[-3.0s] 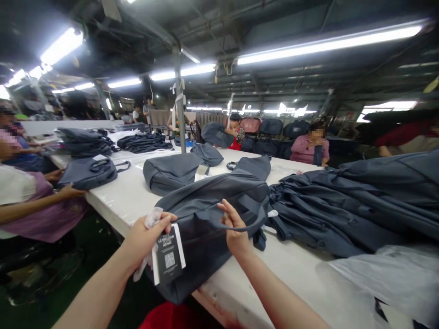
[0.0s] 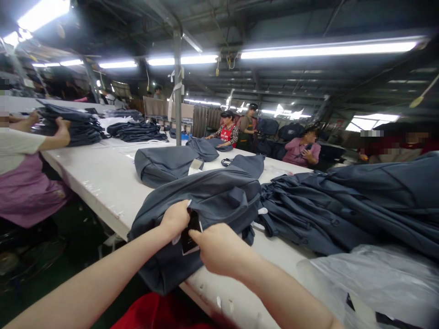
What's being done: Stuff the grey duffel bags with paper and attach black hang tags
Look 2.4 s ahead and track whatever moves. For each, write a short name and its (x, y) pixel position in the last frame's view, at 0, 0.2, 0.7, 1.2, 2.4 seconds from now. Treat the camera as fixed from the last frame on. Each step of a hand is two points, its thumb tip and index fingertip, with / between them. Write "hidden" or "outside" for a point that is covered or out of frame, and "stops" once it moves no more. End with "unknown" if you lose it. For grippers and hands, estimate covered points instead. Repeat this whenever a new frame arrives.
grey duffel bag: (199, 215) (200, 218) (196, 212) (191, 213) (195, 205)
black and white hang tag set: (191, 232) (199, 225) (205, 230) (205, 240) (194, 240)
crumpled white cloth: (176, 237) (176, 231) (180, 234) (180, 249) hidden
left hand: (188, 207)/(192, 209) (188, 201)/(193, 206) (192, 213)/(200, 212) (198, 215)/(204, 215) unknown
right hand: (204, 246)/(193, 238) (203, 261)/(192, 235) (215, 223)/(207, 219) (206, 238)/(205, 232) (201, 251)/(197, 257)

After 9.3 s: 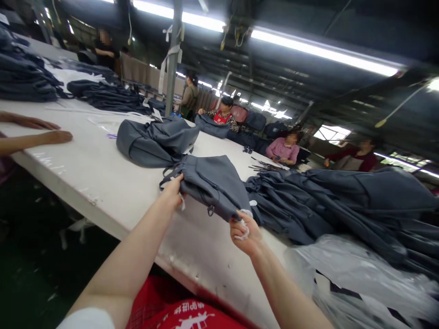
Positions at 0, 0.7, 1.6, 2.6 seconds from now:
grey duffel bag: (213, 186) (210, 213) (205, 214) (222, 213)
crumpled white cloth: (181, 201) (202, 189) (196, 185) (204, 191)
small white wad: (243, 227) (277, 211) (220, 180) (215, 237)
left hand: (186, 174)/(188, 176) (218, 197)/(215, 194) (215, 189)/(209, 191) (224, 192)/(216, 189)
right hand: (235, 213)/(237, 219) (271, 207)/(264, 198) (225, 184)/(224, 182) (224, 245)/(225, 245)

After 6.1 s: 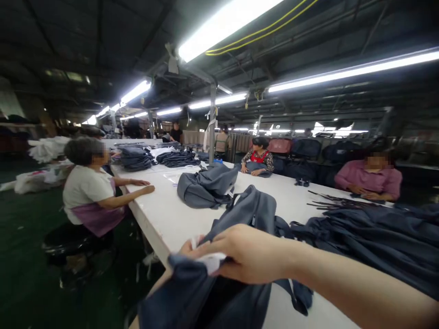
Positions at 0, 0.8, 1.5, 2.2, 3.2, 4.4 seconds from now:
grey duffel bag: (230, 265) (221, 258) (219, 258) (210, 251) (207, 250) (236, 284)
crumpled white cloth: hidden (152, 261) outside outside outside (228, 273)
right hand: (218, 268)/(209, 270) (213, 295)/(208, 293) (203, 302)/(196, 297) (159, 327)/(169, 325) outside (250, 312)/(248, 310)

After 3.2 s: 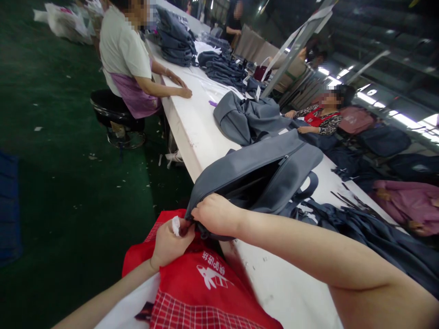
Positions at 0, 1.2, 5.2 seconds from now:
grey duffel bag: (250, 181) (247, 213) hidden
crumpled white cloth: (176, 226) (271, 210) hidden
left hand: (192, 225)/(190, 229) (284, 223)/(273, 197) unknown
right hand: (197, 218)/(200, 219) (269, 238)/(267, 235) unknown

